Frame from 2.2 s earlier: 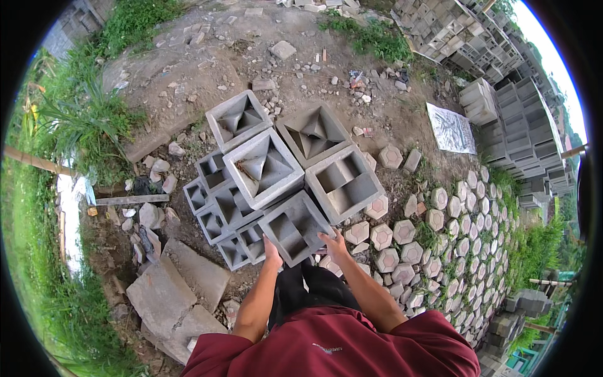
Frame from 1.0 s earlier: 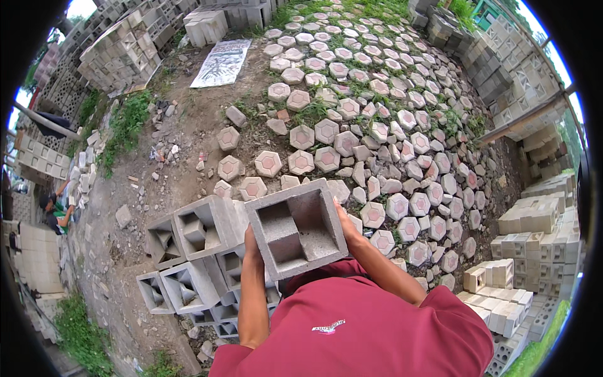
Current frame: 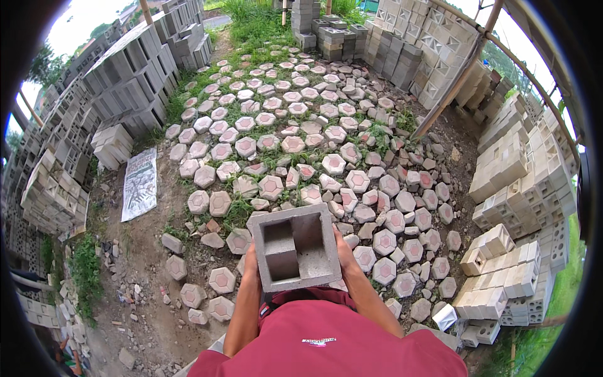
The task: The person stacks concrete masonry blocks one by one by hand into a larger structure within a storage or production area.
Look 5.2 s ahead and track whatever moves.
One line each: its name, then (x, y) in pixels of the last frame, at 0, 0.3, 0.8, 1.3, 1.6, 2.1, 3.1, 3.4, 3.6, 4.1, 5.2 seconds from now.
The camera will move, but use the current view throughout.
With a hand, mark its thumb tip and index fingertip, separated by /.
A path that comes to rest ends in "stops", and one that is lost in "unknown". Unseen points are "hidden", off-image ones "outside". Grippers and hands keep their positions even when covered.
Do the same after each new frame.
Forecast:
grey square concrete ventilation block: (296, 247) (267, 185) (262, 132) (268, 78) (288, 67) (310, 41) (343, 37) (355, 38) (358, 40) (370, 48) (408, 72)
left hand: (255, 235)/(271, 235) (229, 172)/(244, 175) (232, 121)/(242, 126) (247, 71)/(255, 75) (269, 59)/(275, 64) (297, 33)/(302, 38) (332, 30)/(336, 35) (343, 29)/(346, 35) (347, 33)/(349, 39) (360, 43)/(361, 49) (402, 65)/(402, 70)
right hand: (336, 225)/(319, 230) (308, 168)/(292, 176) (296, 119)/(284, 125) (295, 71)/(287, 77) (314, 62)/(304, 67) (331, 39)/(325, 42) (361, 38)/(354, 41) (371, 40)/(364, 42) (375, 42)/(370, 44) (385, 51)/(379, 54) (412, 73)/(411, 75)

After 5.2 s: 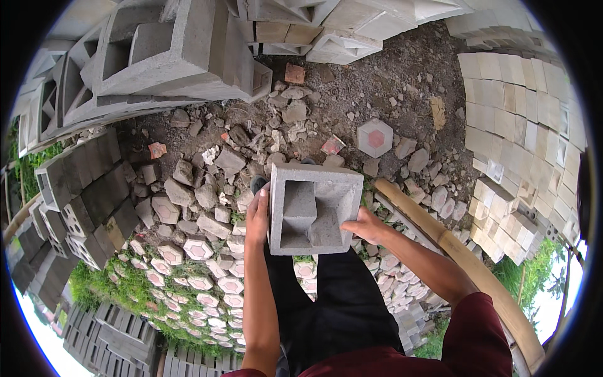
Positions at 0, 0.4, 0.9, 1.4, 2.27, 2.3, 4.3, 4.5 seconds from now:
grey square concrete ventilation block: (314, 209) (312, 146) (289, 115) (282, 79) (274, 72) (275, 73) (302, 69) (302, 69)
left hand: (261, 191)/(271, 186) (257, 165)/(281, 161) (254, 138)/(264, 128) (251, 97)/(258, 83) (243, 90)/(250, 77) (243, 89)/(250, 77) (285, 111)/(287, 115) (310, 105)/(314, 112)
right hand: (342, 225)/(335, 217) (337, 175)/(335, 167) (307, 133)/(309, 128) (298, 88)/(304, 83) (289, 76)/(291, 76) (288, 77)/(291, 76) (329, 106)/(333, 105) (364, 137)/(360, 136)

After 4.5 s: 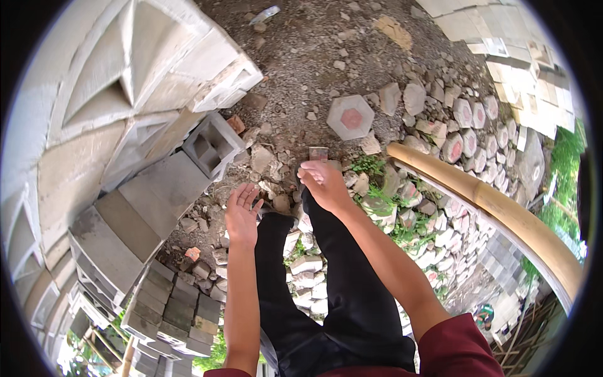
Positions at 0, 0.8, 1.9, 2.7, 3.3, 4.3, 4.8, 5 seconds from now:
left hand: (231, 192)/(246, 184) (428, 4)/(433, 22) unknown
right hand: (303, 173)/(305, 167) (515, 123)/(510, 128) unknown

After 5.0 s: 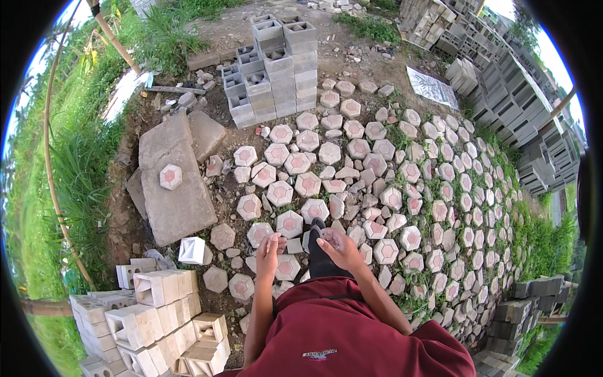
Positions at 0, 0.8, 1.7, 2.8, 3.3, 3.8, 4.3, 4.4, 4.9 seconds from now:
brownish-grey square concrete ventilation block: (301, 32) (301, 32) (301, 32) (301, 32) (301, 32) (295, 36) (301, 25) (303, 22) (334, 13)
left hand: (272, 238)/(277, 236) (282, 135)/(288, 138) (269, 68)/(273, 71) (275, 36)/(276, 43) (276, 44)/(278, 53) (278, 47)/(284, 53) (280, 43)/(289, 47) (284, 41)/(292, 45) (320, 22)/(326, 29)
right hand: (321, 241)/(325, 233) (320, 125)/(318, 127) (320, 59)/(320, 65) (317, 26)/(319, 30) (319, 38)/(321, 45) (312, 42)/(307, 49) (315, 30)/(309, 37) (319, 26)/(314, 33) (354, 27)/(349, 32)

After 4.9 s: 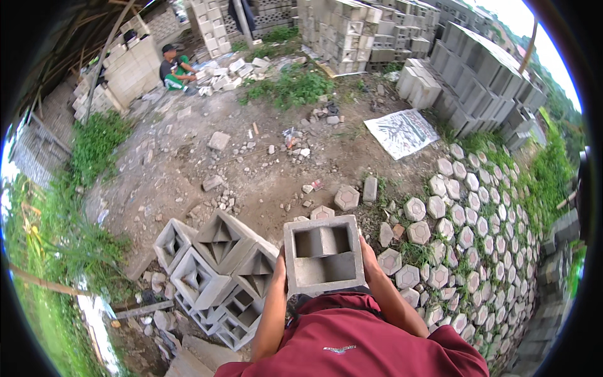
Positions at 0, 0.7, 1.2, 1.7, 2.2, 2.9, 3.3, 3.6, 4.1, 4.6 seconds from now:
brownish-grey square concrete ventilation block: (324, 255) (453, 257) (493, 262) (529, 264) (548, 277) (560, 276) (562, 282) (562, 290) hidden hidden
left hand: (284, 242)/(298, 241) (417, 219)/(420, 231) (478, 232)/(475, 244) (522, 240)/(516, 252) (549, 256)/(541, 266) (556, 261)/(551, 268) (558, 272)/(554, 278) (559, 280)/(556, 286) (560, 301)/(557, 307) unknown
right hand: (362, 233)/(348, 236) (462, 269)/(453, 263) (491, 291)/(483, 285) (518, 297)/(513, 291) (534, 308)/(533, 299) (552, 302)/(550, 297) (546, 311)/(546, 306) (544, 318)/(545, 312) unknown

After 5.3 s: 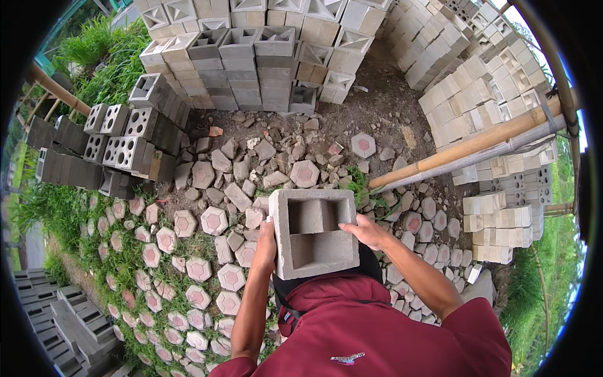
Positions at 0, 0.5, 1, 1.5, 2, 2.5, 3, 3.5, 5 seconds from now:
brownish-grey square concrete ventilation block: (316, 233) (302, 161) (327, 98) (306, 76) (304, 90) (306, 85) (304, 79) (302, 79) (283, 107)
left hand: (267, 221)/(278, 218) (272, 189)/(279, 196) (301, 126)/(304, 132) (287, 103)/(289, 107) (274, 131)/(283, 135) (291, 118)/(294, 116) (286, 109)/(288, 105) (282, 109)/(288, 106) (282, 194)/(282, 191)
right hand: (343, 225)/(339, 219) (325, 188)/(323, 187) (344, 133)/(342, 133) (326, 113)/(327, 115) (322, 110)/(322, 112) (321, 103)/(322, 103) (315, 97)/(315, 96) (314, 93)/(315, 96) (274, 156)/(274, 157)

